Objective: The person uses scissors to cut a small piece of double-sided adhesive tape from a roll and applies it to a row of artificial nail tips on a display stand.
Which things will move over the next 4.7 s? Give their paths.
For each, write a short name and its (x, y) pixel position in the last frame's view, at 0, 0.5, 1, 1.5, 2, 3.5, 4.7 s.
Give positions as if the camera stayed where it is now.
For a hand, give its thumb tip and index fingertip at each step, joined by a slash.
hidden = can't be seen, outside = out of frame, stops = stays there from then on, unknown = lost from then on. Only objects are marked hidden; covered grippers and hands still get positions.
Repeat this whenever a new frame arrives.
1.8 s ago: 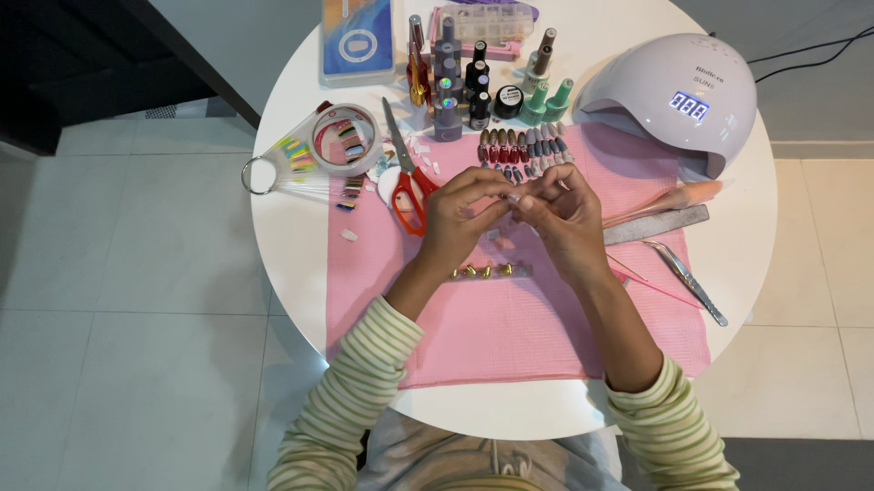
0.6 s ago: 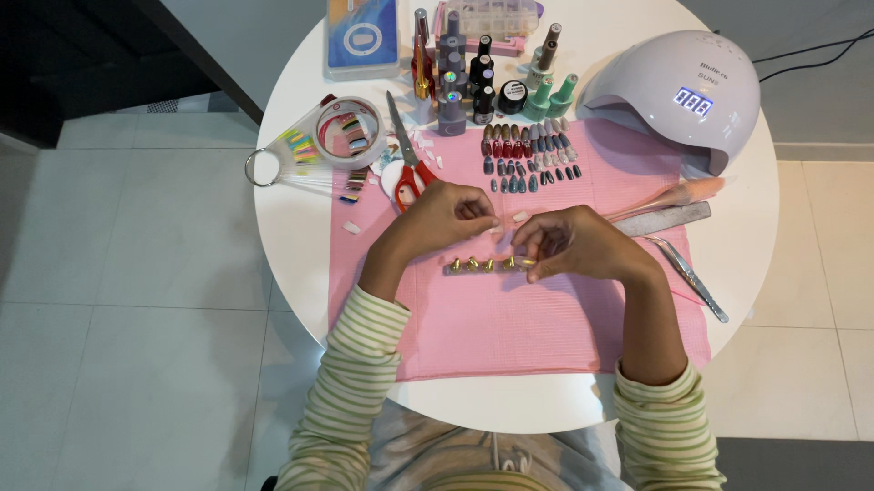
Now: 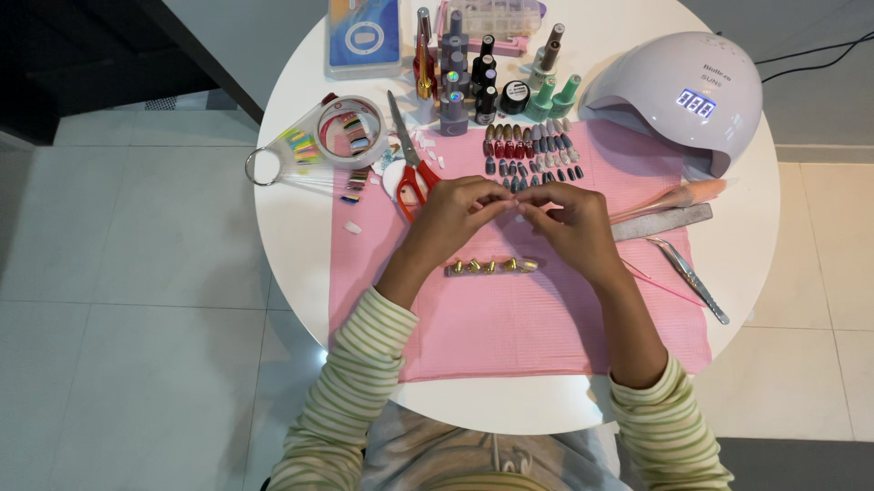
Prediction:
left hand: (511, 207)/(513, 198) (518, 197)/(519, 186) (520, 198)/(520, 188) (523, 200)/(521, 188) (520, 200)/(523, 188) (522, 191)/(518, 180) (523, 200)/(525, 195)
right hand: (516, 210)/(512, 197) (516, 204)/(520, 192) (516, 203)/(523, 194) (514, 207)/(524, 196) (513, 208)/(522, 198) (516, 196)/(519, 191) (522, 204)/(539, 194)

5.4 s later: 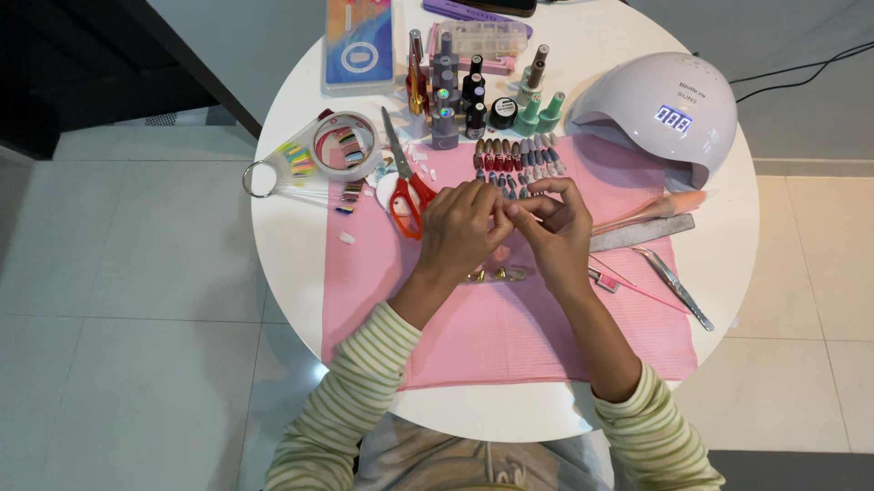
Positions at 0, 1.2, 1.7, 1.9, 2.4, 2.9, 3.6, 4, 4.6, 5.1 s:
gold nail tip holder peg: (518, 274) (518, 274) (518, 274) (518, 274) (520, 257) (518, 248) stops
gold nail tip holder peg: (501, 274) (501, 274) (501, 274) (501, 274) (501, 250) (493, 213) (536, 184) (534, 186) stops
small piece of double-sided tape: (507, 205) (511, 223) (514, 224) (517, 224) (516, 224) (527, 201) (538, 184) (535, 185) (534, 188) (531, 192)
left hand: (498, 207)/(495, 208) (426, 190)/(423, 194) (483, 279)/(483, 236) (497, 293)/(501, 260) (498, 265)/(502, 255) (500, 222)/(498, 209) (531, 192)/(533, 178) (533, 194)/(533, 179) (528, 194)/(530, 181) (522, 195)/(527, 183)
right hand: (509, 206)/(529, 187) (520, 208)/(523, 195) (524, 206)/(528, 192) (529, 203)/(533, 189) (524, 206)/(528, 191) (526, 205)/(535, 183) (536, 194)/(558, 188) (531, 194)/(551, 182) (529, 194)/(545, 181) (523, 197)/(538, 186)

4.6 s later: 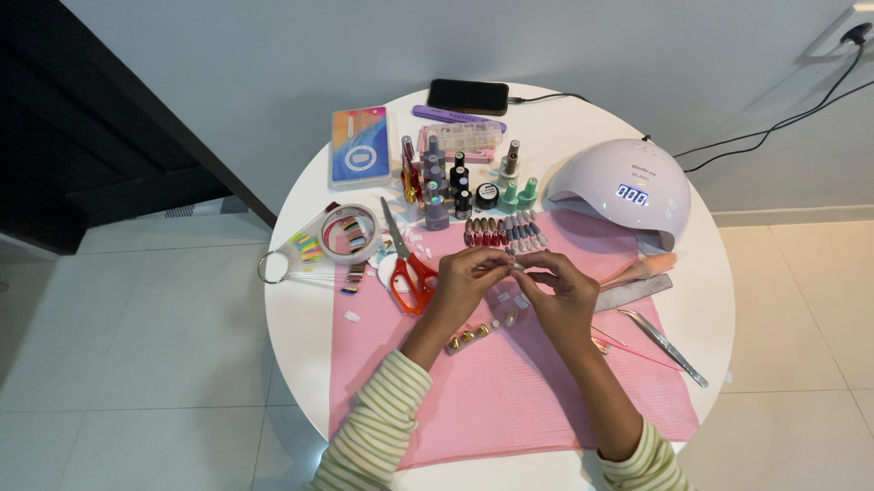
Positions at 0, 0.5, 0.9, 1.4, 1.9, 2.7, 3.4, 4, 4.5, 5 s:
gold nail tip holder peg: (515, 266) (513, 267) (518, 182) (519, 160) (514, 246) (506, 261) stops
small piece of double-sided tape: (516, 265) (514, 267) (519, 180) (521, 158) (514, 245) (507, 258) (509, 258) (509, 266) (515, 266) (507, 265)
left hand: (512, 269)/(512, 258) (507, 270)/(510, 260) (517, 189)/(512, 177) (520, 172)/(515, 158) (513, 255)/(510, 242) (498, 264)/(501, 254) (504, 267)/(503, 257) (507, 276)/(507, 265) (512, 274)/(509, 266) (502, 270)/(507, 252)
right hand: (511, 270)/(524, 259) (507, 273)/(519, 262) (439, 357)/(440, 324) (435, 481)/(445, 485) (519, 252)/(522, 240) (511, 259)/(513, 254) (515, 257)/(515, 253) (512, 265)/(532, 265) (517, 264)/(527, 255) (507, 277)/(522, 260)

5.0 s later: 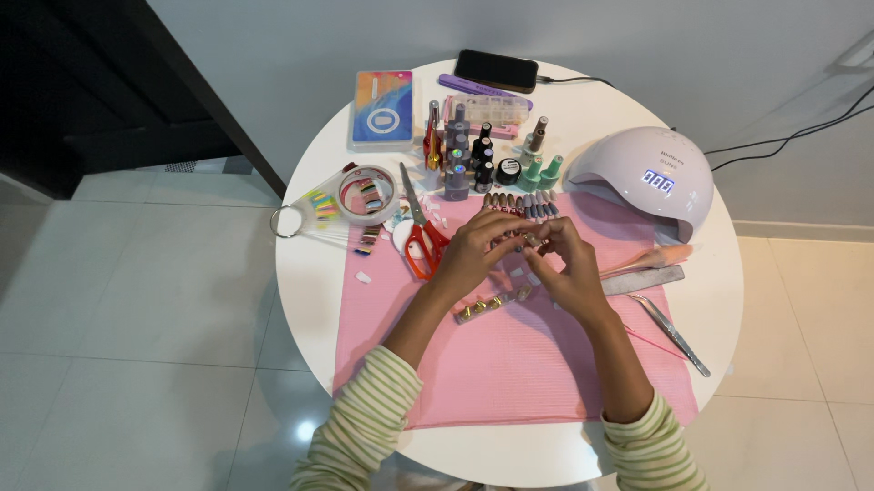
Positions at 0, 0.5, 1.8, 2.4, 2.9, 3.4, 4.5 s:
gold nail tip holder peg: (530, 240) (522, 243) (519, 281) (514, 289) (516, 299) stops
small piece of double-sided tape: (530, 239) (522, 241) (521, 280) hidden hidden hidden hidden
small piece of double-sided tape: hidden hidden hidden hidden hidden (528, 262) (532, 237)
left hand: (525, 242)/(533, 225) (523, 248)/(525, 235) (511, 299)/(521, 279) (503, 279)/(515, 255) (502, 250)/(505, 238) (498, 245)/(506, 237) (526, 242)/(526, 233)
right hand: (527, 252)/(544, 235) (524, 242)/(534, 235) (535, 289)/(523, 269) (541, 273)/(529, 264) (528, 313)/(514, 279) (533, 274)/(524, 256) (540, 241)/(543, 230)

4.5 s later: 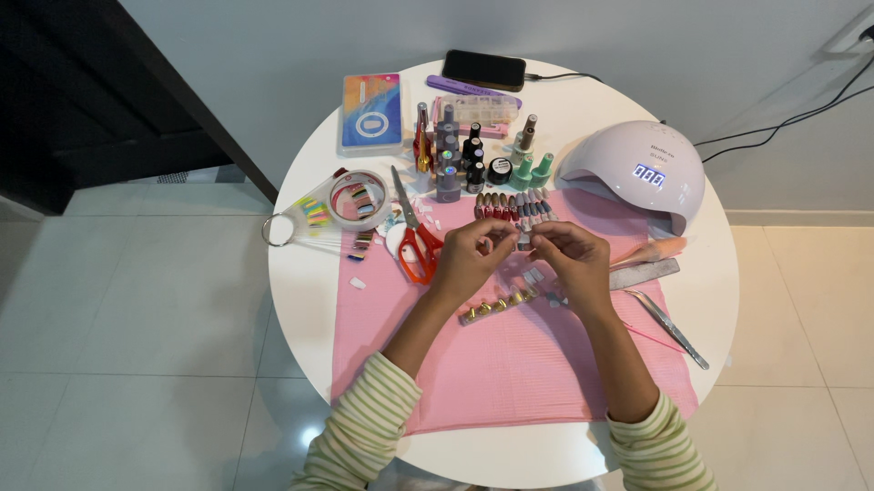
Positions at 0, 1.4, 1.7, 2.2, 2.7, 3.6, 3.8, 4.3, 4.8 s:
left hand: (518, 243)/(518, 234) (530, 247)/(531, 237) (534, 249)/(535, 240) (517, 234)/(516, 220) (517, 229)/(520, 219) stops
right hand: (533, 241)/(536, 230) (526, 239)/(538, 229) (534, 239)/(543, 230) (518, 239)/(527, 234) (512, 243)/(521, 238) (514, 240)/(526, 237) stops

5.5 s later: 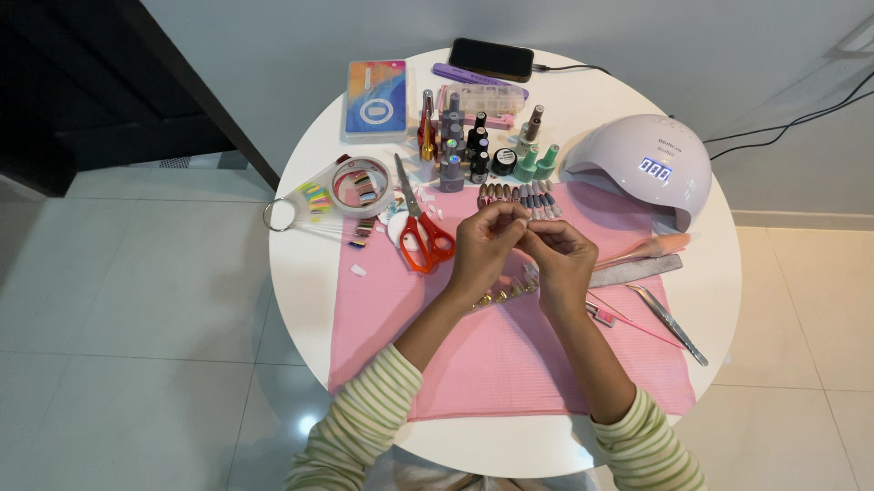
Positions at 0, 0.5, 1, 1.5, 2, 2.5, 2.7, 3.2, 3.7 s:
left hand: (523, 224)/(529, 213) (520, 226)/(527, 215) (530, 222)/(523, 200) (526, 224)/(525, 215) (521, 224)/(522, 219) (520, 230)/(523, 234) (521, 227)/(528, 231) (518, 224)/(531, 225) (432, 188)/(419, 185)
right hand: (516, 229)/(528, 226) (512, 230)/(528, 226) (528, 223)/(537, 222) (527, 222)/(527, 214) (521, 227)/(525, 219) (524, 232)/(530, 228) (533, 225)/(537, 219) (535, 225)/(542, 213) (553, 220)/(557, 209)

